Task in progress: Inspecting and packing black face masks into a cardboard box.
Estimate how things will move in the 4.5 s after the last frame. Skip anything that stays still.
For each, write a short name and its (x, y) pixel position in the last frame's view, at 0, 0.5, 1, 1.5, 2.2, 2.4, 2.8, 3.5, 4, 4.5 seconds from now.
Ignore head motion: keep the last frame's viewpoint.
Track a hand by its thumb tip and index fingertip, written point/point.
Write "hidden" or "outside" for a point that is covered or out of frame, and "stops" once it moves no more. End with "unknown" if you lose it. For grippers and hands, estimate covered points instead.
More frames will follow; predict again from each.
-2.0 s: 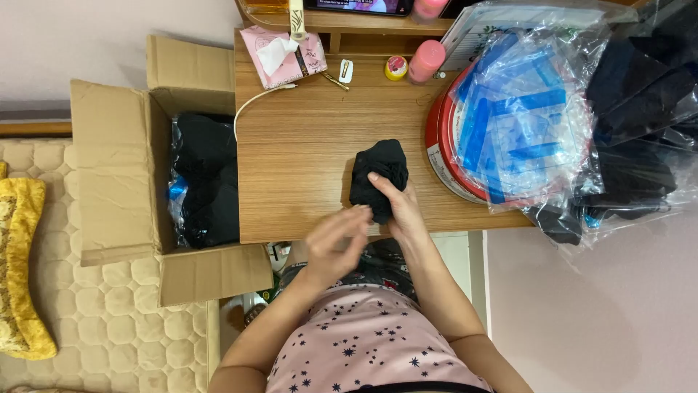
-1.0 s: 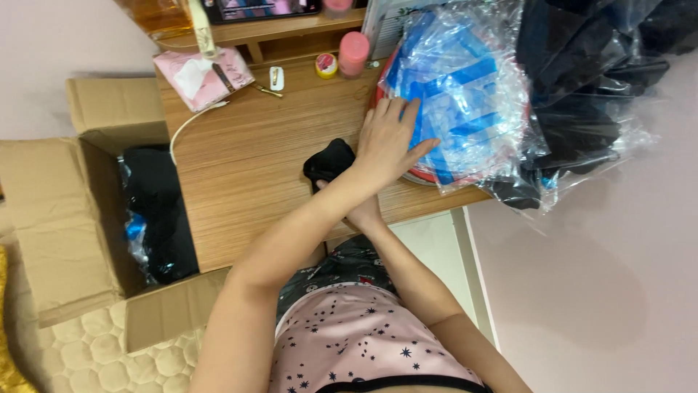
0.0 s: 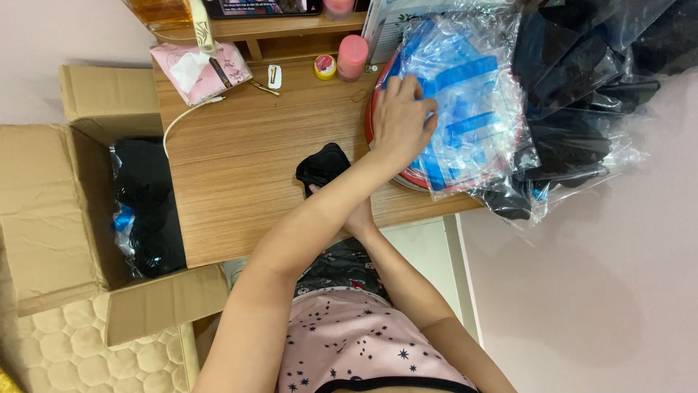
stack of black face masks: (323, 168) (318, 168) (393, 187) (402, 191) (405, 190) (405, 193) (429, 184) (365, 217) (359, 213) (357, 215)
clear plastic bag with blue print: (458, 104) (467, 83) (470, 109) (490, 83) (456, 53) (403, 83) (273, 130) (278, 173) stops
left hand: (433, 115)/(433, 112) (462, 82)/(459, 79) (452, 111)/(450, 111) (458, 98)/(461, 91) (422, 54)/(423, 45) (349, 38)/(349, 14) (214, 144)/(181, 130) (308, 213)/(303, 199) (315, 233)/(312, 202) (293, 222)/(294, 221)
right hand: (323, 195)/(341, 163) (324, 203)/(341, 160) (390, 207)/(438, 144) (392, 202)/(412, 152) (396, 204)/(427, 152) (397, 205)/(424, 151) (414, 197)/(439, 141) (353, 242)/(363, 191) (346, 232)/(357, 189) (346, 237)/(355, 193)

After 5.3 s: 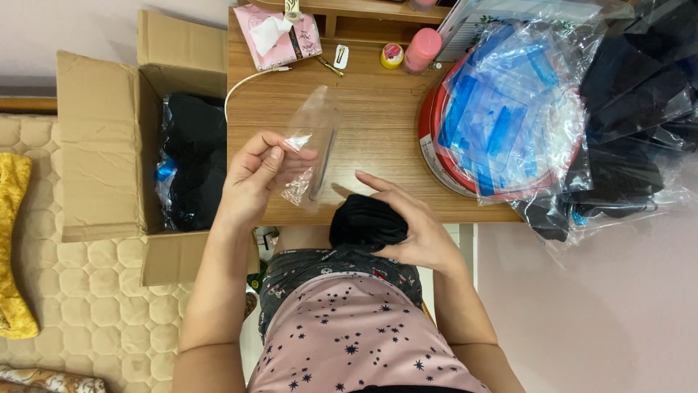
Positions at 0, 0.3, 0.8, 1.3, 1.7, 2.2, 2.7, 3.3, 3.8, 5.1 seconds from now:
stack of black face masks: (368, 223) (347, 225) (343, 224) (345, 223) (358, 211) (361, 203) (369, 191) (388, 174) (385, 188) (371, 180)
clear plastic bag with blue print: (310, 147) (324, 151) (325, 155) (348, 174) (337, 203) (327, 207) (317, 192) (319, 187) (335, 176) (330, 155)
left hand: (275, 147)/(288, 149) (276, 150)/(294, 153) (308, 163)/(306, 148) (321, 177)/(328, 160) (320, 180)/(338, 160) (332, 171)/(352, 136) (321, 177)/(349, 169) (345, 169)/(353, 176) (362, 169)/(360, 181) (353, 174)/(261, 143)
right hand: (362, 247)/(363, 203) (343, 252)/(340, 205) (347, 249)/(338, 205) (361, 241)/(343, 202) (357, 244)/(355, 189) (366, 232)/(363, 194) (369, 216)/(371, 186) (370, 191)/(394, 177) (366, 202)/(382, 184) (352, 193)/(368, 169)

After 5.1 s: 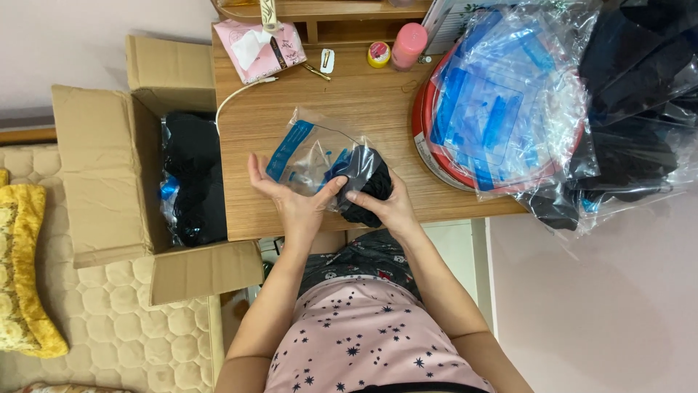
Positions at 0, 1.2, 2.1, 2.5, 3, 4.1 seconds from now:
stack of black face masks: (363, 183) (363, 188) (332, 165) (321, 160) (330, 166) (361, 198)
clear plastic bag with blue print: (320, 162) (334, 158) (337, 168) (333, 164) (332, 168) (359, 198)
left hand: (345, 179)/(250, 156) (342, 183)/(332, 169) (344, 188)/(340, 182) (332, 177)/(336, 175) (342, 175)/(356, 171) (337, 185)/(343, 181)
right hand: (345, 199)/(359, 173) (355, 196)/(364, 177) (351, 196)/(363, 175) (352, 191)/(344, 176) (330, 200)/(358, 153) (360, 251)/(369, 156)

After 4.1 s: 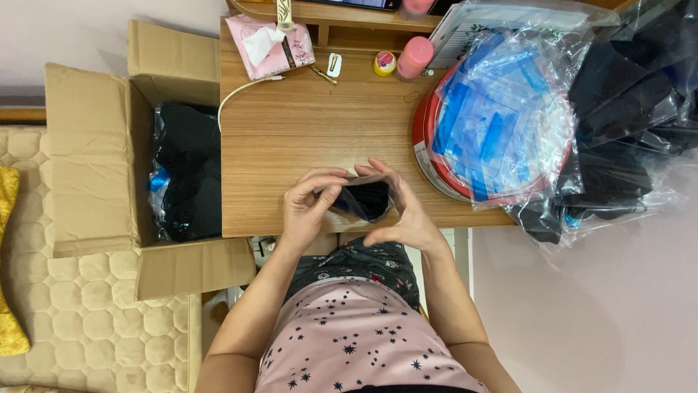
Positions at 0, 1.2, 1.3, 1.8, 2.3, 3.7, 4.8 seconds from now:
stack of black face masks: (362, 199) (626, 141) (621, 134) (625, 116) (623, 119) (589, 121) (589, 121)
clear plastic bag with blue print: (360, 199) (628, 132) (625, 126) (625, 108) (625, 112) (589, 121) (589, 121)
left hand: (340, 185)/(346, 181) (318, 186)/(315, 173) (320, 187)/(317, 173) (319, 186)/(318, 175) (321, 185)/(319, 176) (80, 245)/(72, 240) outside
right hand: (361, 250)/(372, 158) (638, 153)/(677, 154) (630, 144)/(659, 141) (640, 124)/(671, 125) (631, 125)/(692, 144) (340, 202)/(339, 190) (339, 201)/(332, 196)

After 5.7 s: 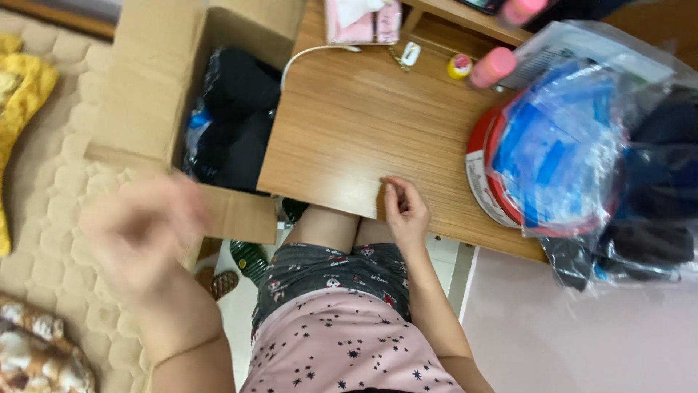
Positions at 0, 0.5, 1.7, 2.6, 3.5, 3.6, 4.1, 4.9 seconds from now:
stack of black face masks with loose ear loops: hidden (238, 158) (233, 149) (221, 145) (364, 183) (378, 189) (390, 188) (390, 185)
left hand: (187, 234)/(188, 209) (234, 145)/(228, 124) (255, 167)/(246, 132) (226, 161)/(208, 126) (372, 197)/(380, 163) (382, 204)/(397, 169) (391, 220)/(407, 151) (397, 209)/(413, 154)
right hand: (388, 188)/(386, 178) (386, 187)/(380, 181) (389, 186)/(382, 179) (390, 186)/(384, 180) (361, 199)/(400, 155) (376, 202)/(395, 171) (372, 201)/(400, 175) (379, 203)/(417, 158)

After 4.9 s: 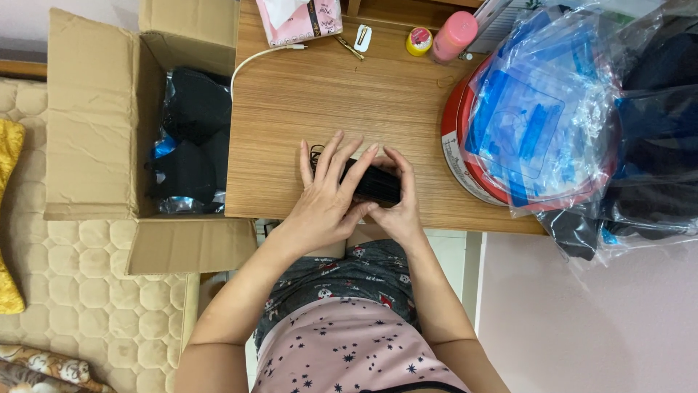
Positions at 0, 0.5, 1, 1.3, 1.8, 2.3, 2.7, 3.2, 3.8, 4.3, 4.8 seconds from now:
stack of black face masks with loose ear loops: (364, 181) (367, 182) (349, 189) (362, 171) (352, 175) (351, 184) (367, 182) (416, 150) (349, 157) (338, 155) (338, 156)
single black face mask: hidden hidden (315, 145) (157, 147) (196, 172) (189, 180) stops
left hand: (374, 206)/(377, 146) (369, 156)/(371, 161) (281, 113)/(289, 118) (111, 108)/(112, 115) (187, 140)/(180, 140) (349, 220)/(325, 130) (374, 201)/(379, 155) (370, 194)/(326, 136) (350, 167)/(344, 152) (341, 166)/(337, 152) (341, 166)/(336, 149)
right hand: (357, 201)/(387, 147) (350, 195)/(384, 148) (356, 189)/(371, 172) (370, 183)/(390, 162) (360, 183)/(379, 167) (352, 194)/(377, 170) (361, 194)/(382, 167) (406, 157)/(444, 149) (352, 153)/(399, 144) (366, 156)/(385, 128) (363, 153)/(380, 135)

